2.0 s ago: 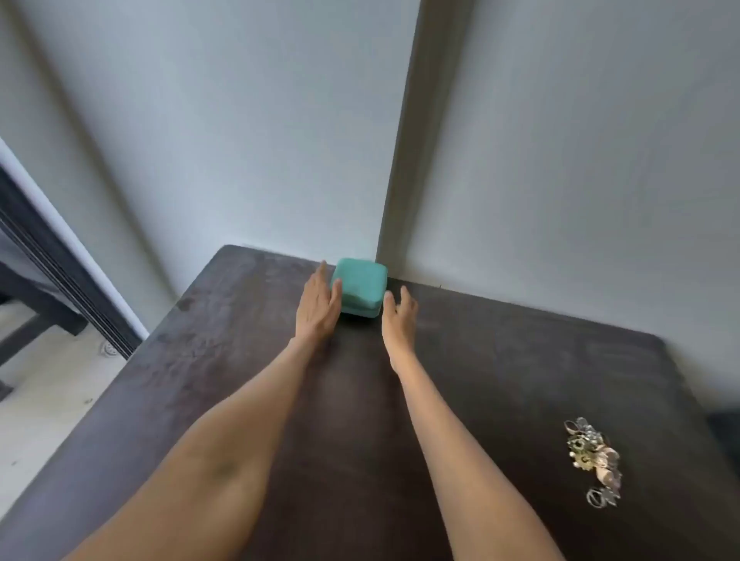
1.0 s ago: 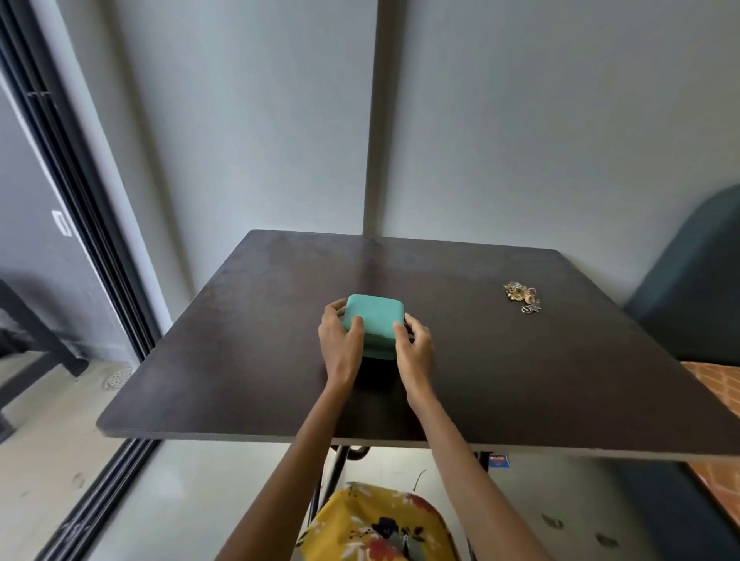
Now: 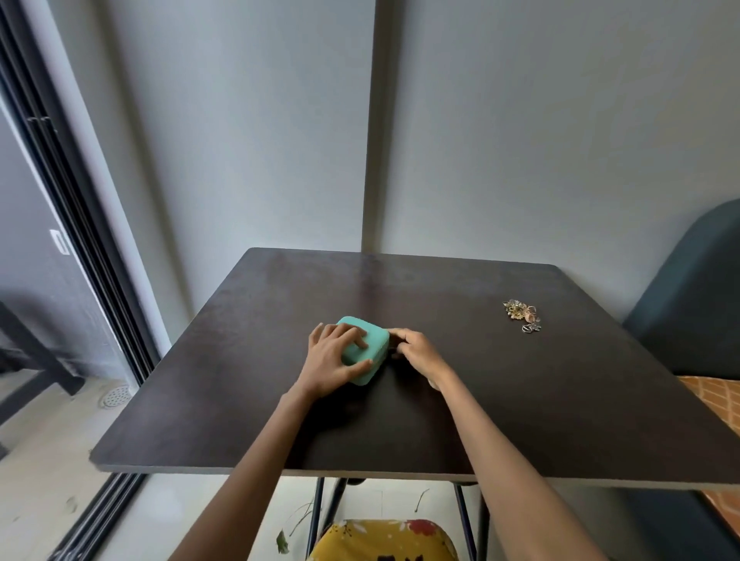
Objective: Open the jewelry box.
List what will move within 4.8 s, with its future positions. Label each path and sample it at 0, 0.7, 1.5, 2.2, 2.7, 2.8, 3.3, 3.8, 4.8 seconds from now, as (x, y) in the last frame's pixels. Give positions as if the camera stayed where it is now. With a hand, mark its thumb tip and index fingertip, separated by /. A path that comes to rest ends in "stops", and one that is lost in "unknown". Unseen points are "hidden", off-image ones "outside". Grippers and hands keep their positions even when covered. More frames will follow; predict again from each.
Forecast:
left hand: (372, 360)/(363, 347) (376, 353)/(363, 341) (365, 367)/(363, 359) (369, 373)/(361, 356) (349, 362)/(358, 343) (350, 364)/(362, 344) (366, 359)/(362, 353) (369, 360)/(361, 349) (355, 379)/(350, 371)
right hand: (402, 350)/(380, 335) (380, 357)/(380, 358) (365, 358)/(377, 352) (394, 351)/(392, 340) (387, 364)/(389, 351) (386, 365)/(387, 351) (385, 365)/(380, 352) (388, 365)/(384, 354) (370, 332)/(388, 328)

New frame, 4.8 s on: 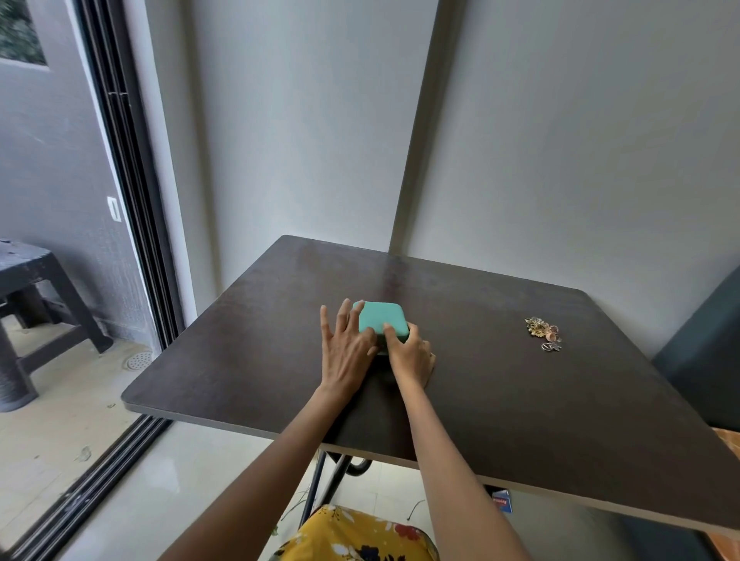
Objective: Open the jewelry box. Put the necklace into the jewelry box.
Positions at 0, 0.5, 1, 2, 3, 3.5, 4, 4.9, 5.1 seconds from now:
teal jewelry box: (383, 325) (380, 325) (374, 326) (354, 325) (338, 320) (322, 319) stops
gold necklace with pendant: hidden hidden hidden hidden (326, 335) (326, 335) (317, 337) (313, 314) (314, 310)
left hand: (370, 367)/(366, 358) (366, 360)/(363, 357) (333, 321)/(332, 321) (341, 346)/(340, 305) (318, 292)/(316, 292) (305, 298)/(300, 296) (323, 333)/(321, 325) (316, 287)/(325, 277) (311, 283)/(322, 271)
right hand: (389, 324)/(408, 324) (388, 324)/(407, 326) (386, 322)/(401, 319) (373, 323)/(379, 317) (342, 350)/(365, 310) (328, 338)/(343, 318) (338, 336)/(334, 334) (323, 292)/(321, 288) (323, 284)/(324, 282)

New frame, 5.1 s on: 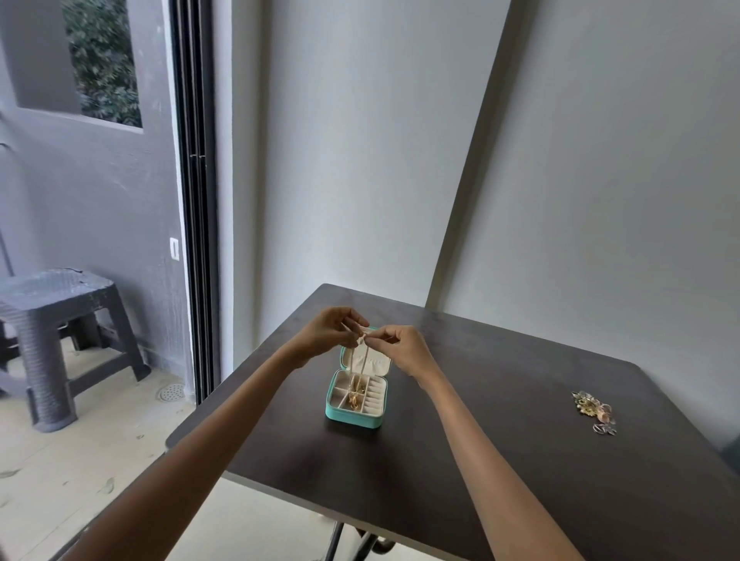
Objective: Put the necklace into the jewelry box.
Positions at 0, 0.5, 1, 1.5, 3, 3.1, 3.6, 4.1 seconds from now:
gold necklace with pendant: (358, 374) (369, 368) (380, 335) (385, 334) (365, 368) (364, 358) (360, 356) (362, 340)
left hand: (354, 341)/(366, 330) (355, 333)/(369, 330) (358, 338)/(367, 339) (350, 320)/(364, 332) (333, 330)/(341, 326) (329, 340)/(334, 332) (345, 347)/(353, 339) (360, 368)/(358, 357)
right hand: (366, 343)/(366, 340) (380, 316)/(378, 318) (392, 288)/(388, 269) (421, 300)/(415, 280) (383, 351)/(390, 358) (383, 340)/(389, 347) (374, 322)/(377, 330) (371, 297)/(370, 306)

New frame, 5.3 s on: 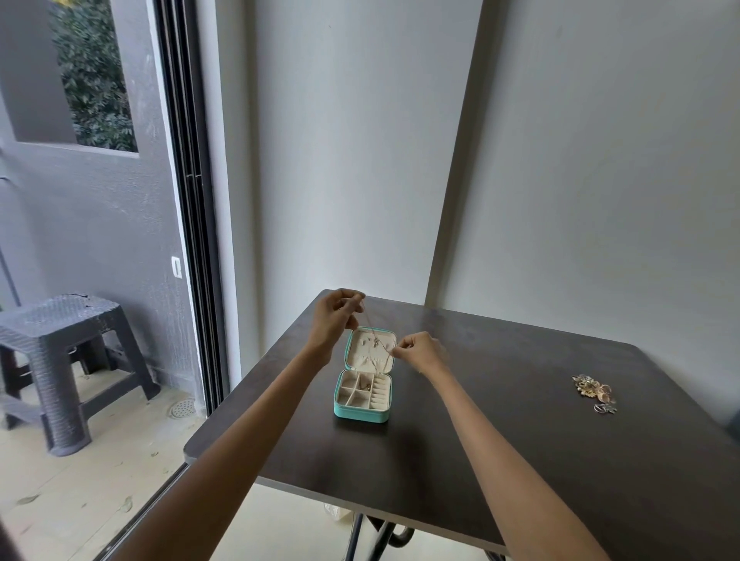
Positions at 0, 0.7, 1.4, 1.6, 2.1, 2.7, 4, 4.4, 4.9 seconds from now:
gold necklace with pendant: (382, 359) (408, 351) (456, 392) (451, 390) (431, 391) (415, 384) (437, 401) (446, 393) (450, 399)
very thin chain necklace: (367, 326) (346, 341) (335, 365) (341, 367) (355, 366) (365, 383) hidden hidden hidden
left hand: (360, 297)/(362, 302) (346, 305)/(349, 309) (347, 321)/(351, 323) (344, 319)/(352, 324) (351, 330)/(352, 339) (373, 367)/(376, 363) (427, 352)/(438, 344) (441, 376)/(444, 369) (467, 359)/(470, 369)
right hand: (389, 349)/(394, 357) (432, 353)/(434, 369) (464, 373)/(463, 380) (452, 366)/(452, 374) (435, 355)/(441, 366) (415, 351)/(421, 363) (458, 407)/(445, 384) (471, 345)/(456, 340) (467, 336)/(456, 334)

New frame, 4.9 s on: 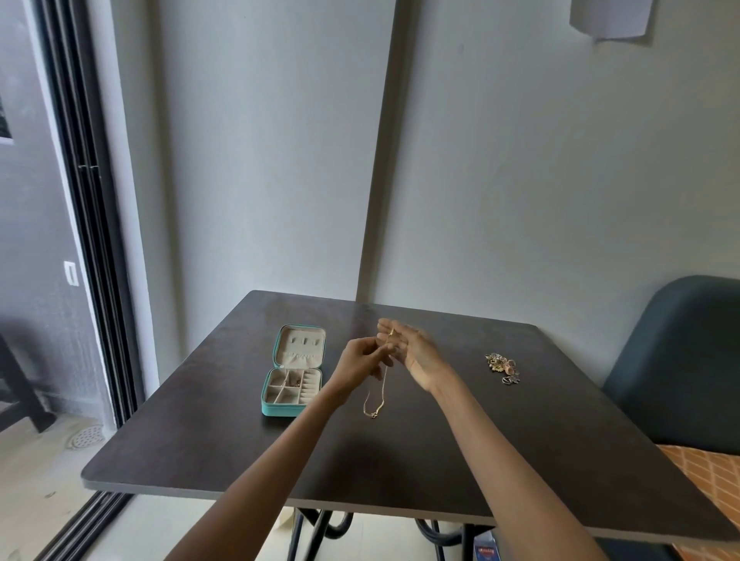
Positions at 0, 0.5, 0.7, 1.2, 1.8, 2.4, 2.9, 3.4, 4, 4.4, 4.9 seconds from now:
gold necklace with pendant: (377, 384) (376, 381) (377, 376) (387, 372) (423, 359) (439, 388) (438, 378) stops
left hand: (391, 345)/(394, 354) (378, 338)/(382, 342) (385, 338)/(387, 336) (383, 343)/(383, 330) (415, 348)/(419, 347) (417, 369)/(415, 358) (422, 355)/(428, 346) (430, 353)/(431, 350) (419, 338)/(426, 335) (418, 341)/(428, 345) (418, 340)/(426, 337)
right hand: (390, 324)/(380, 323) (386, 334)/(383, 334) (390, 340)/(387, 339) (397, 316)/(391, 319) (437, 306)/(432, 311) (436, 342)/(430, 349) (434, 342)/(432, 352) (455, 390)/(436, 394) (460, 394)/(443, 399) stops

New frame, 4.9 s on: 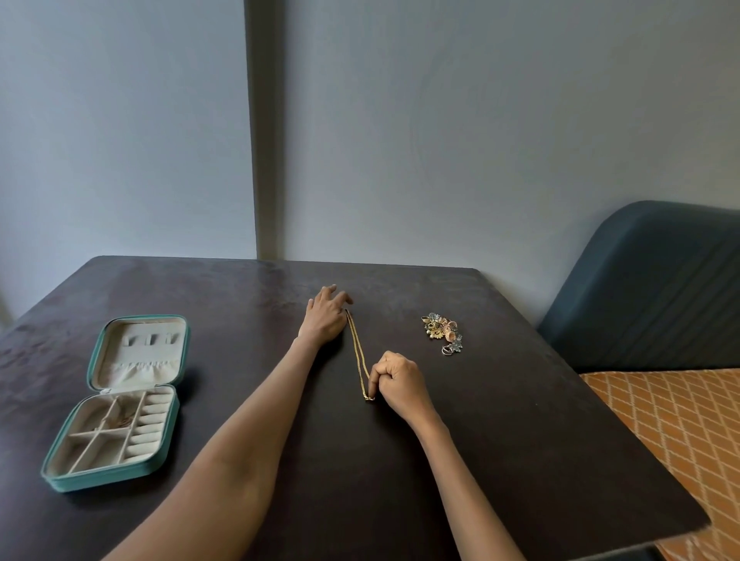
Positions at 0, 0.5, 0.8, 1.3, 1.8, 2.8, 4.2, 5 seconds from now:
gold necklace with pendant: (360, 356) (359, 356) (361, 353) (361, 354) (367, 347) stops
left hand: (337, 309)/(348, 303) (334, 309)/(345, 307) (339, 308)/(351, 306) (343, 307)/(352, 305) (352, 302)/(361, 301) (341, 308)/(353, 294) (351, 304)/(354, 302) (336, 304)/(345, 296)
right hand: (391, 384)/(369, 398) (391, 384)/(370, 397) (391, 383)/(371, 397) (391, 383)/(370, 396) (397, 378)/(370, 384) (410, 374)/(381, 361) (403, 378)/(375, 381) (412, 380)/(386, 363)

